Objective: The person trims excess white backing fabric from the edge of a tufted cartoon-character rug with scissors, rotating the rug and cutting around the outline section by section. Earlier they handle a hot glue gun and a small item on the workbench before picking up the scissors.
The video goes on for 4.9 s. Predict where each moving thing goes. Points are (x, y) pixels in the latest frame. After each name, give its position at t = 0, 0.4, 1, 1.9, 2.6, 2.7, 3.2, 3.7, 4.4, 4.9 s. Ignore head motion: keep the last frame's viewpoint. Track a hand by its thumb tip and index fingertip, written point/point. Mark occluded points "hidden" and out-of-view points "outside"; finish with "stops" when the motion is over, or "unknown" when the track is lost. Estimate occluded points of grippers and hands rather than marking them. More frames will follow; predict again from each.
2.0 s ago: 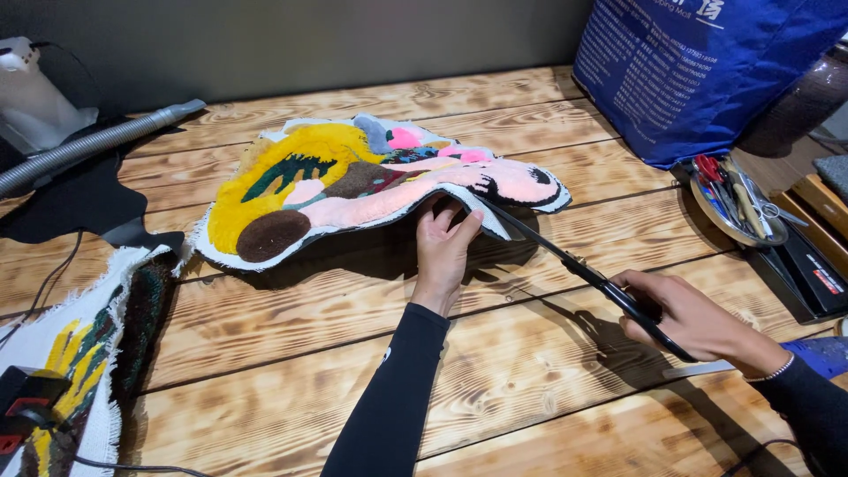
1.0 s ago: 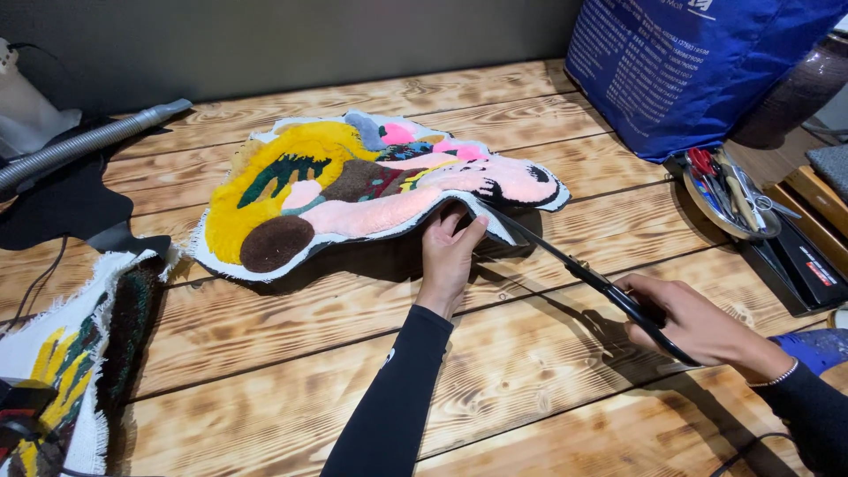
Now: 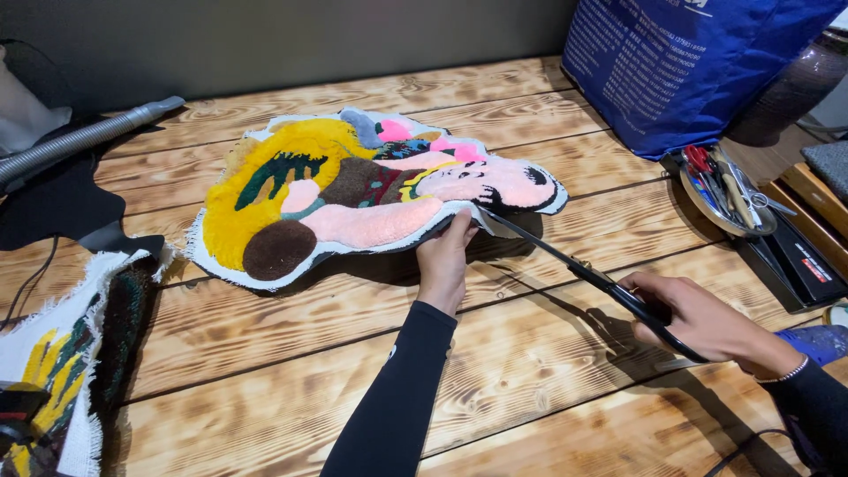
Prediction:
large black scissors: (583, 270) (583, 271) (581, 267) (581, 270) (578, 272) (578, 273) (577, 276) (575, 279) (566, 279) (560, 290)
right hand: (628, 329)/(619, 290) (624, 328)/(616, 291) (620, 327)/(620, 283) (619, 333)/(621, 294) (614, 334)/(614, 297) (609, 333)/(616, 294) (612, 338)/(613, 303) (612, 344)/(613, 305) (601, 340)/(600, 307) (587, 353)/(586, 341)

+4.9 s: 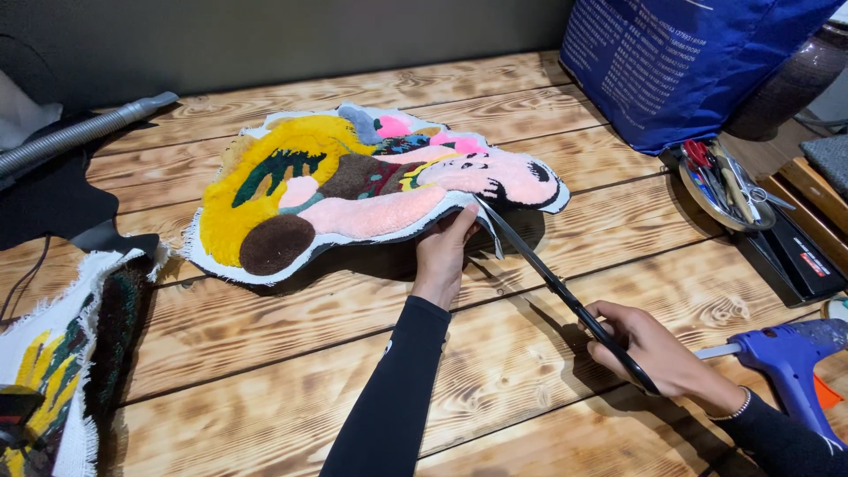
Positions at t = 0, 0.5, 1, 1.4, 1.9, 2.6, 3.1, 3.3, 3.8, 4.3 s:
large black scissors: (558, 285) (561, 285) (561, 284) (564, 273) (573, 265) (578, 254) (575, 250) (576, 249) (570, 248) (572, 242)
left hand: (472, 208)/(466, 199) (475, 208)/(471, 204) (476, 210)/(474, 207) (474, 211)/(471, 207) (470, 211)/(469, 207) (467, 214)/(466, 212) (464, 215)/(462, 212) (464, 214)/(463, 211) (463, 218)/(462, 216) (440, 212)/(446, 207)
right hand: (585, 348)/(584, 335) (591, 353)/(589, 335) (592, 346)/(587, 327) (602, 334)/(600, 305) (615, 325)/(605, 292) (624, 309)/(610, 277) (628, 301)/(615, 280) (629, 300)/(612, 273) (623, 297)/(603, 266) (628, 287)/(609, 252)

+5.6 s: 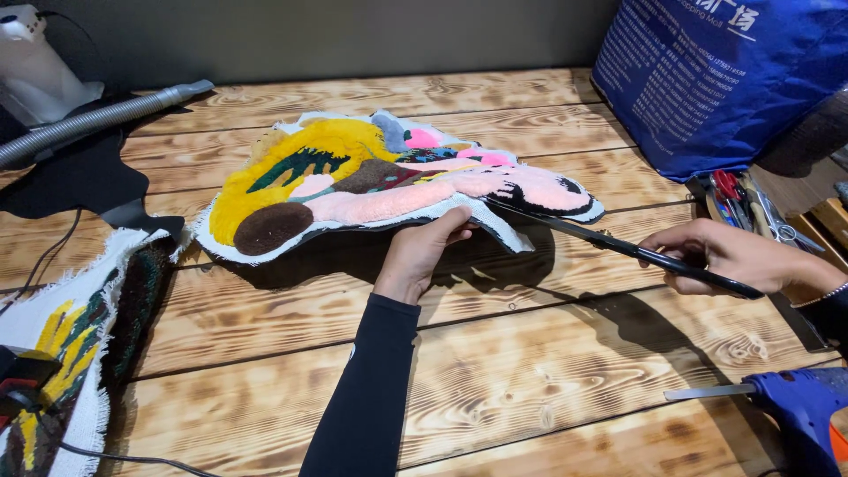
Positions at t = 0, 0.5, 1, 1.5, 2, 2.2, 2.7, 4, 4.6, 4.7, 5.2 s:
left hand: (464, 209)/(471, 214) (464, 210)/(470, 214) (465, 213)/(471, 217) (468, 216)/(474, 223) (461, 193)/(476, 199) (467, 206)/(476, 211) (472, 208)/(478, 219) (477, 210)/(481, 223) (477, 210)/(484, 221) (478, 209)/(486, 223) (480, 211)/(486, 215)

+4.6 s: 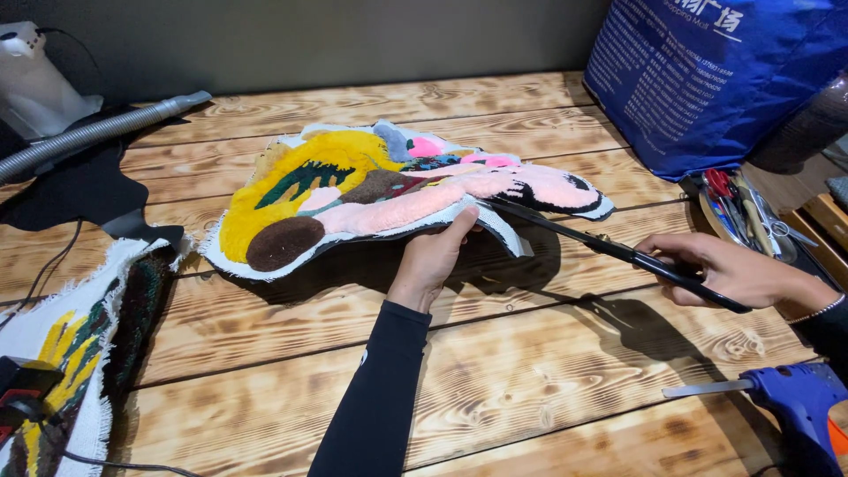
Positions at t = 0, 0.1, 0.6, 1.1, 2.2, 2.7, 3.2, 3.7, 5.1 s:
large black scissors: (602, 245) (601, 245) (599, 246) (596, 249) (600, 252) (598, 254) (598, 258) (595, 263) (606, 291)
left hand: (473, 212)/(480, 223) (474, 211)/(482, 225) (476, 214)/(483, 218) (477, 213)/(485, 218) (479, 216)/(483, 214) (479, 218)/(487, 216) (482, 223)/(492, 224) (482, 226)/(486, 221) (482, 240)/(486, 239)
right hand: (656, 297)/(635, 249) (656, 296)/(638, 249) (653, 297)/(640, 256) (647, 301)/(623, 265) (653, 305)/(634, 272) (650, 306)/(629, 276) (652, 311)/(634, 272) (651, 315)/(640, 287) (657, 349)/(639, 313)

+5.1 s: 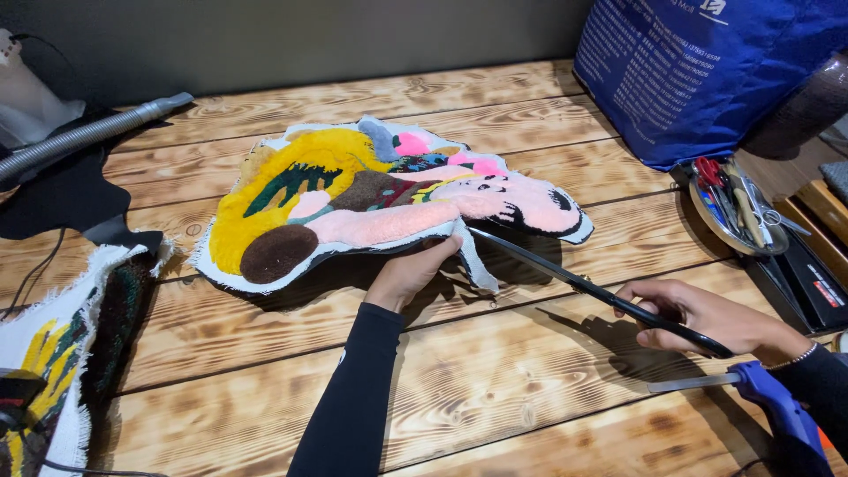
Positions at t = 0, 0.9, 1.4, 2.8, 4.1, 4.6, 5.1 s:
tufted cartoon-character rug: (374, 192) (372, 207) (379, 198) (414, 183) stops
large black scissors: (582, 285) (588, 312) (580, 328) (562, 297) (564, 297) (567, 299) (569, 307)
left hand: (457, 235)/(463, 234) (454, 265)/(452, 258) (431, 232)/(450, 225) (497, 200)/(500, 186) (491, 204)/(499, 194) stops
right hand: (630, 342)/(615, 307) (631, 382)/(620, 351) (612, 396)/(605, 373) (566, 349)/(554, 351) (572, 349)/(558, 352) (569, 350)/(563, 358) (579, 365)/(566, 365)

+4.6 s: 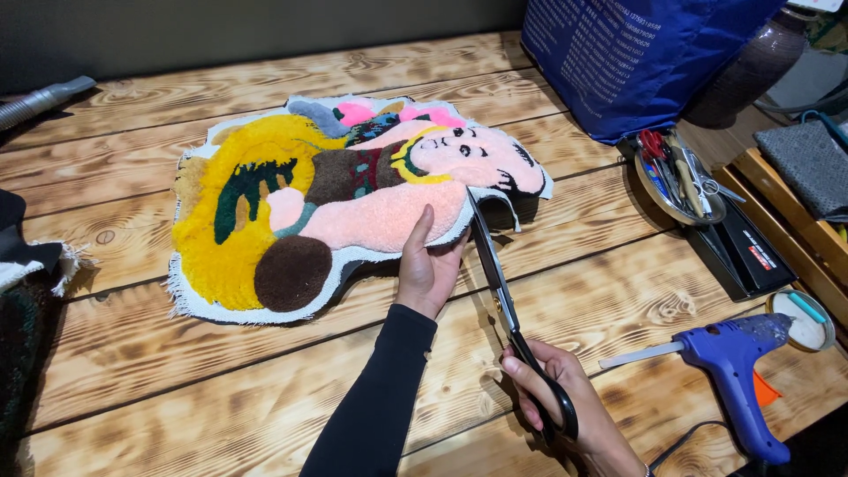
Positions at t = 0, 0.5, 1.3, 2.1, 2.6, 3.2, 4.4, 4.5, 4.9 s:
tufted cartoon-character rug: (343, 184) (348, 185) (276, 223) (212, 249) (202, 248) (205, 246) (142, 395) stops
large black scissors: (504, 305) (506, 314) (512, 313) (468, 285) (473, 282) (472, 282) (423, 309) (410, 318) (391, 320)
white backing fabric strip: hidden hidden hidden (349, 284) (345, 283) (343, 294) (195, 321) (165, 354) (142, 387)
left hand: (428, 208)/(439, 196) (425, 208)/(437, 196) (378, 223)/(365, 208) (337, 234)/(326, 217) (331, 238)/(319, 218) (335, 247)/(326, 231) (152, 302)/(152, 283) (122, 321)/(122, 300) (98, 358)/(104, 339)
right hand: (505, 360)/(501, 366) (515, 375)/(503, 373) (546, 386)/(537, 352) (501, 356)/(498, 321) (500, 345)/(502, 305) (514, 354)/(510, 316) (456, 357)/(457, 345) (440, 362)/(442, 351) (419, 359)/(432, 366)

